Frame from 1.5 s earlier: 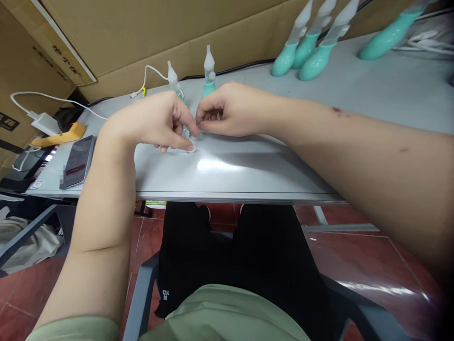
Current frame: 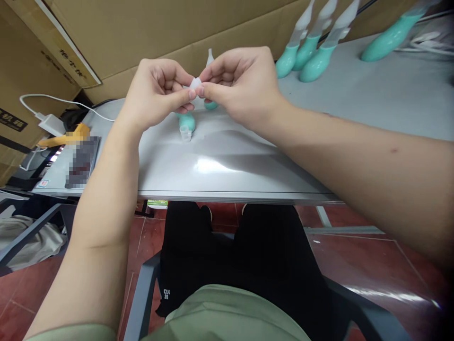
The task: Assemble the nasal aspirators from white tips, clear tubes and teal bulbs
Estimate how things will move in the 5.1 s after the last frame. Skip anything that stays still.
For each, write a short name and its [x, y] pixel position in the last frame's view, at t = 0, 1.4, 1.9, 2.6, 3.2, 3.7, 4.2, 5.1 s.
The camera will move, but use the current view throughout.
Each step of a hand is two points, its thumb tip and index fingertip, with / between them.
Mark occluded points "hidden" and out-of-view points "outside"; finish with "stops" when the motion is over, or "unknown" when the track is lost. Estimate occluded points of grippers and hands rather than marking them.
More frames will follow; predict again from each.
white nozzle tip: [196, 87] [186, 97] [188, 146] [187, 150] stops
teal nasal aspirator with white tip: [176, 87] [176, 87] [176, 87] [176, 87] [176, 87] [175, 82] [194, 80] [244, 75]
left hand: [214, 96]/[197, 91] [208, 96]/[202, 89] [188, 153]/[183, 149] [204, 133]/[184, 128] [172, 61]/[152, 60] [186, 88]/[174, 96] unknown
right hand: [191, 93]/[200, 85] [195, 114]/[202, 102] [196, 150]/[198, 141] [213, 133]/[201, 138] [205, 112]/[206, 111] [214, 100]/[206, 102] [215, 60]/[221, 43] [216, 66]/[252, 77]

